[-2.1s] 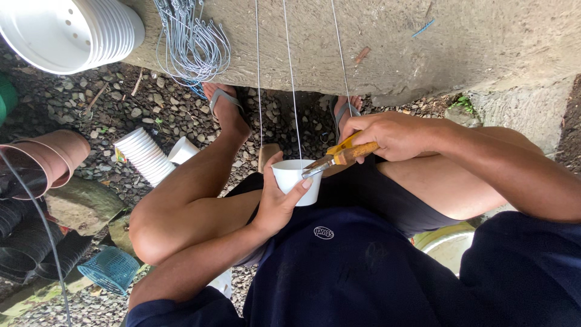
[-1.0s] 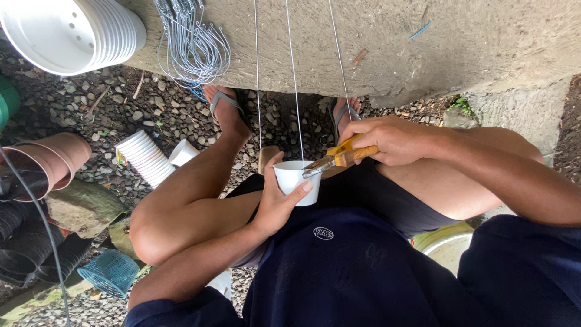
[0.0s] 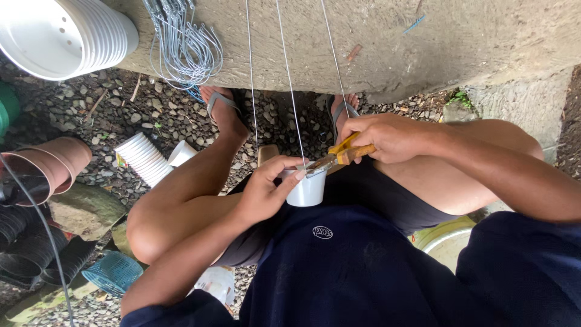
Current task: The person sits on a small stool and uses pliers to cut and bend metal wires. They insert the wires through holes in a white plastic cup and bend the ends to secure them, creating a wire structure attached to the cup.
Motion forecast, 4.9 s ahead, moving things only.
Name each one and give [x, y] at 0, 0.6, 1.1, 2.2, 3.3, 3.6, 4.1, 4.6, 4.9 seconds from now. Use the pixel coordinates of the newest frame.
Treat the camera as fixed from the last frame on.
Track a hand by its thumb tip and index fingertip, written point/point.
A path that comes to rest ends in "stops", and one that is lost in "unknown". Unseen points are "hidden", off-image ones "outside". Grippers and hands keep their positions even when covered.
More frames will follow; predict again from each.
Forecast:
small white plastic cup: [306, 187] [305, 189] [304, 189] [313, 192] [315, 200] [314, 202] [317, 203] stops
yellow-handled pliers: [343, 153] [346, 154] [345, 156] [353, 162] [354, 171] [351, 175] [351, 178] [351, 180] [351, 182]
three-strand metal wire hanger: [290, 82] [291, 78] [293, 78] [300, 79] [298, 96] [295, 97] [299, 97] stops
left hand: [300, 174]/[304, 163] [306, 167]/[308, 169] [306, 168]/[310, 167] [314, 174]/[305, 174] [315, 184]/[311, 184] [313, 188]/[309, 187] [315, 192]/[310, 190] stops
right hand: [362, 159]/[349, 162] [368, 158]/[345, 159] [367, 159]/[343, 160] [379, 166]/[357, 165] [380, 170]/[363, 169] [371, 175]/[357, 176] [379, 180]/[363, 179] [380, 181]/[365, 181] [379, 185]/[367, 184]

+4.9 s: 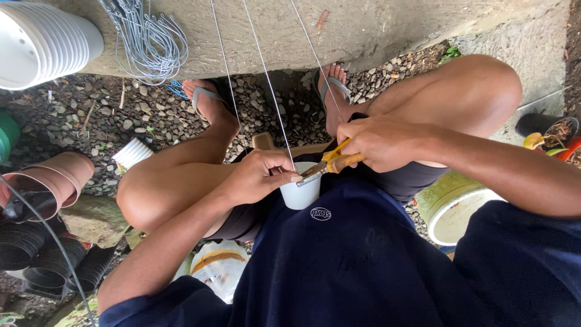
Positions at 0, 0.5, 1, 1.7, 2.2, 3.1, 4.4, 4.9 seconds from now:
three-strand metal wire hanger: [269, 81] [271, 80] [271, 79] [272, 77] [278, 76] [280, 74] [280, 80] [275, 79]
right hand: [361, 159]/[349, 160] [353, 165]/[342, 168] [357, 165]/[347, 166] [358, 166]/[351, 166] [355, 168]/[351, 167] [354, 168]/[349, 164] [359, 169]/[349, 165] [357, 169]/[344, 176]

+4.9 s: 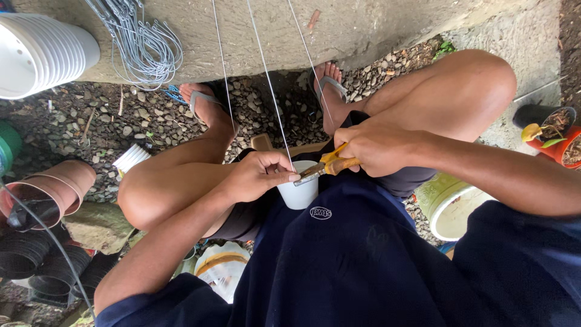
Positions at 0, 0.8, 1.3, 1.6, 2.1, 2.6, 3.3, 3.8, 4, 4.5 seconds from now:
three-strand metal wire hanger: [269, 81] [270, 81] [268, 80] [268, 79] [272, 80] [273, 82] [274, 80] [276, 80] [277, 80] [283, 82]
right hand: [353, 168]/[341, 175] [354, 168]/[349, 166] [352, 171]/[348, 168] [348, 171]/[346, 164] [353, 168]/[343, 170] [355, 165]/[348, 162] [351, 166]/[340, 171] [352, 169]/[341, 176] [351, 168]/[346, 169] [354, 164]/[344, 167]

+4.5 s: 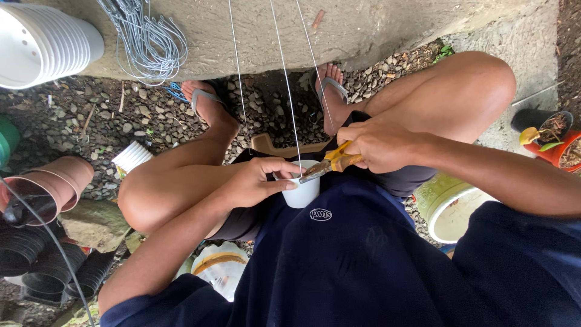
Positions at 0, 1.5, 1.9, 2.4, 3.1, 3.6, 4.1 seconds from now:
small white plastic cup: [301, 188] [301, 189] [301, 190] [298, 186] [287, 181] [269, 180] [254, 183]
yellow-handled pliers: [336, 159] [338, 166] [338, 168] [352, 149] outside outside outside
three-strand metal wire hanger: [287, 82] [282, 87] [282, 87] [270, 84] [251, 61] [236, 49] [231, 48]
left hand: [294, 187]/[303, 172] [294, 187]/[302, 174] [295, 188]/[301, 177] [290, 185]/[297, 173] [279, 172]/[278, 171] [264, 160]/[263, 165] [236, 160]/[237, 163]
right hand: [356, 165]/[346, 167] [355, 166]/[344, 168] [354, 168]/[343, 171] [380, 141]/[360, 143] outside [322, 76]/[343, 61] [264, 111]/[256, 113]

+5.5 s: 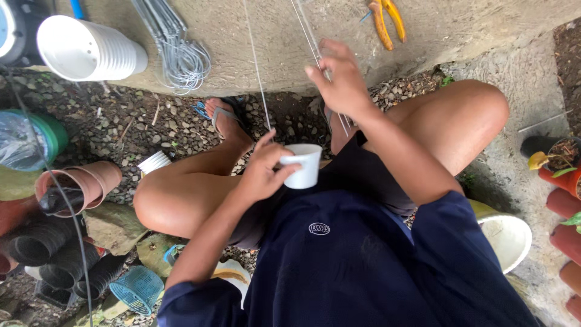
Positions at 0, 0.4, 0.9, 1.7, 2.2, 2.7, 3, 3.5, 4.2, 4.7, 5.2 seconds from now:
small white plastic cup: [301, 166] [298, 164] [303, 173] [302, 173] [303, 178] [294, 181] [287, 185] [290, 179] [295, 174] [301, 177] [294, 180]
yellow-handled pliers: [383, 12] [383, 12] [383, 12] [383, 12] [383, 12] [383, 12] [383, 12] [383, 12] [383, 12] [386, 11] [360, 46]
three-strand metal wire hanger: [307, 59] [297, 80] [281, 88] [272, 86] [269, 89] [266, 89] [254, 94] [264, 92] [275, 89] [270, 86] [269, 104]
left hand: [299, 169]/[293, 161] [292, 162]/[292, 156] [292, 166]/[295, 159] [282, 163]/[293, 147] [287, 170]/[299, 152] [287, 186]/[290, 157] [276, 192]/[279, 159] [283, 183]/[283, 162] [294, 168]/[290, 164] [300, 178]/[296, 174] [292, 186]/[289, 178]
right hand: [306, 70]/[317, 74] [294, 105]/[299, 108] [285, 139]/[282, 128] [276, 143]/[275, 131] [279, 147]/[275, 136] [271, 150]/[271, 138] [257, 151]/[260, 140] [268, 150]/[268, 135] [301, 164]/[302, 157] [373, 29]/outside unknown

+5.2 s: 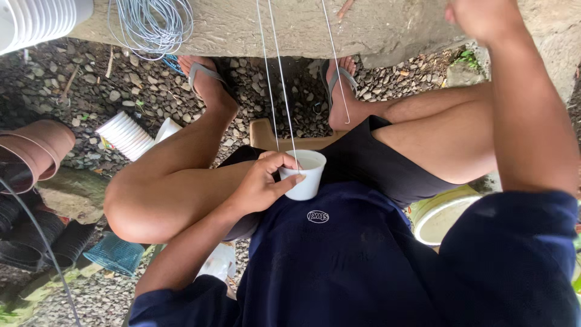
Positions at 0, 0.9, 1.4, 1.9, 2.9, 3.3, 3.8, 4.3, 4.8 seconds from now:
yellow-handled pliers: [408, 37] [330, 159] [329, 159] [330, 158] [333, 160] [330, 158] [339, 147] [336, 151] [333, 156]

